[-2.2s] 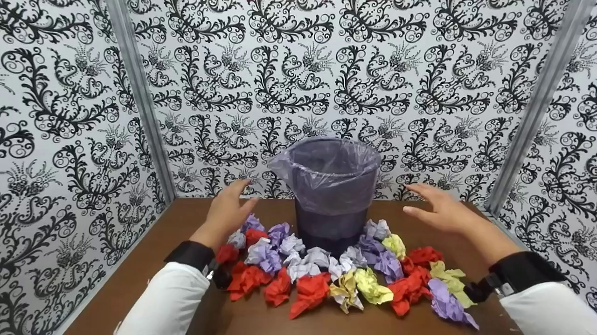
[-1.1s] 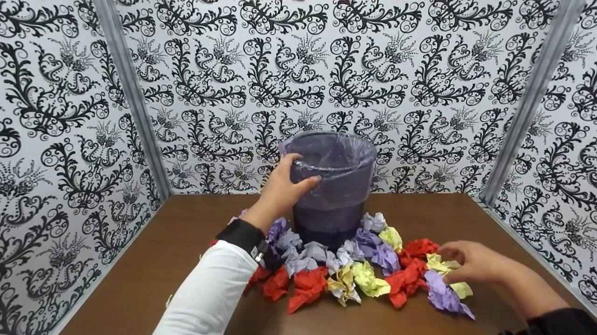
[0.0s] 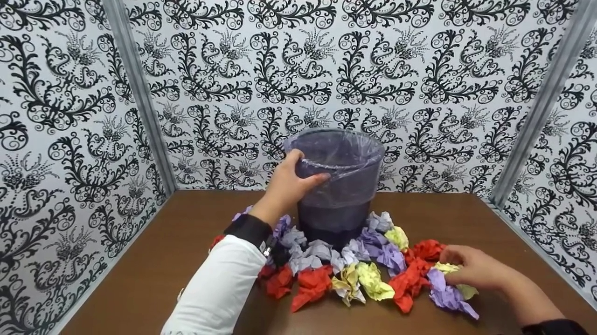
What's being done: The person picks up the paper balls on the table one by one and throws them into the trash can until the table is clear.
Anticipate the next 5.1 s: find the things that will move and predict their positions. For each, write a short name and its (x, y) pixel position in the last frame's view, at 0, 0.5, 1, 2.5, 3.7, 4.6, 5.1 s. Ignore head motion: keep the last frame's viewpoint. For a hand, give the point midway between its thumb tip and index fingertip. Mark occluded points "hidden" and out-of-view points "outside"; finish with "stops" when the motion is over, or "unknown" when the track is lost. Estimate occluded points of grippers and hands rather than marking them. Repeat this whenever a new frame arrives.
yellow crumpled paper ball: (453, 275) (457, 270) (468, 256) (470, 227) (405, 130) (343, 144) (341, 150)
right hand: (446, 276) (448, 269) (460, 254) (470, 229) (405, 130) (342, 142) (341, 150)

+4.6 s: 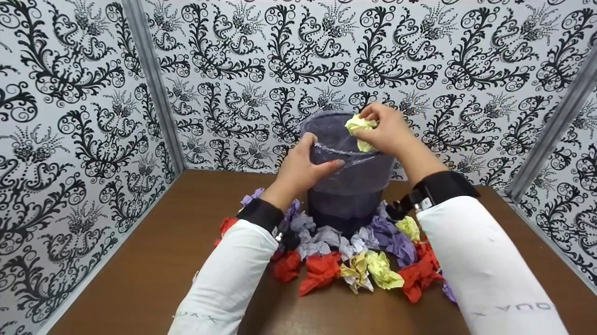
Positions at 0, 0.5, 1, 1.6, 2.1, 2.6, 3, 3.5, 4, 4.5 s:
yellow crumpled paper ball: (360, 129) (358, 135) (345, 151) (341, 206) stops
purple crumpled paper ball: (449, 291) (449, 291) (449, 291) (449, 291) (449, 291) (449, 291) (449, 291) (449, 291) (459, 285) (460, 287)
right hand: (359, 127) (357, 135) (357, 138) (359, 129) (362, 131) (402, 181) (432, 225) (452, 265) (456, 285) (459, 292)

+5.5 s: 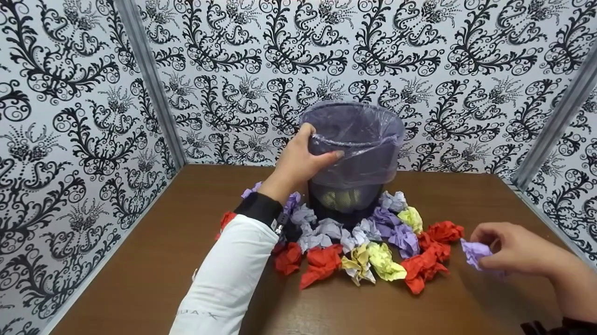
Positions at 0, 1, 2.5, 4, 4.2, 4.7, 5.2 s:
purple crumpled paper ball: (479, 255) (483, 199) (356, 108) (340, 207) stops
right hand: (477, 260) (480, 203) (355, 112) (351, 120) (357, 119) (403, 146) (439, 184)

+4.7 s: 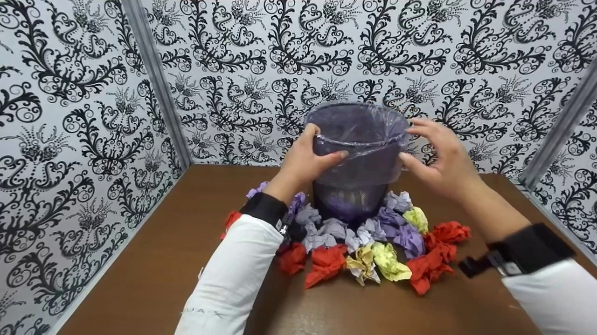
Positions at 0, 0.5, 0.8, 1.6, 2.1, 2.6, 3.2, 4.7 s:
red crumpled paper ball: (451, 233) (451, 233) (451, 233) (451, 234) (452, 234) (457, 236) (459, 218) (448, 186)
right hand: (408, 146) (445, 184) (444, 211) (442, 229) (446, 236) (450, 238) (454, 215) (445, 183)

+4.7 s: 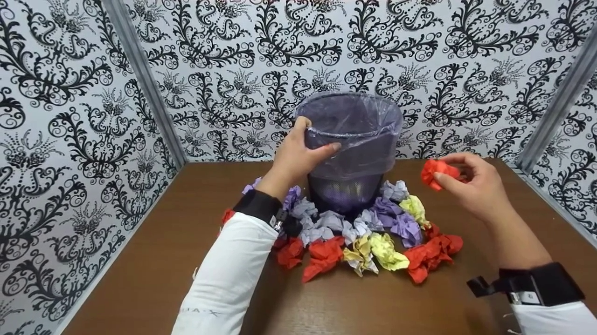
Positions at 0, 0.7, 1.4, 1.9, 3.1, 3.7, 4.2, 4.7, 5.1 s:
red crumpled paper ball: (438, 174) (410, 116) (365, 88) (350, 105) hidden (328, 187) stops
right hand: (440, 170) (411, 113) (367, 83) (352, 104) (348, 121) (354, 108) (400, 144) (431, 226) (437, 241)

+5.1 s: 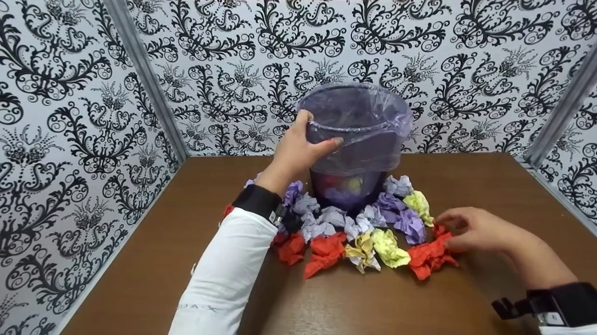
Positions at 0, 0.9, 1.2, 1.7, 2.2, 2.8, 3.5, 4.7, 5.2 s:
red crumpled paper ball: (445, 237) (448, 240) (449, 239) (455, 231) (466, 219) (470, 210) (476, 197) (448, 199) (421, 216)
right hand: (441, 237) (446, 244) (449, 244) (454, 238) (463, 224) (464, 214) (472, 199) (447, 205) (419, 220)

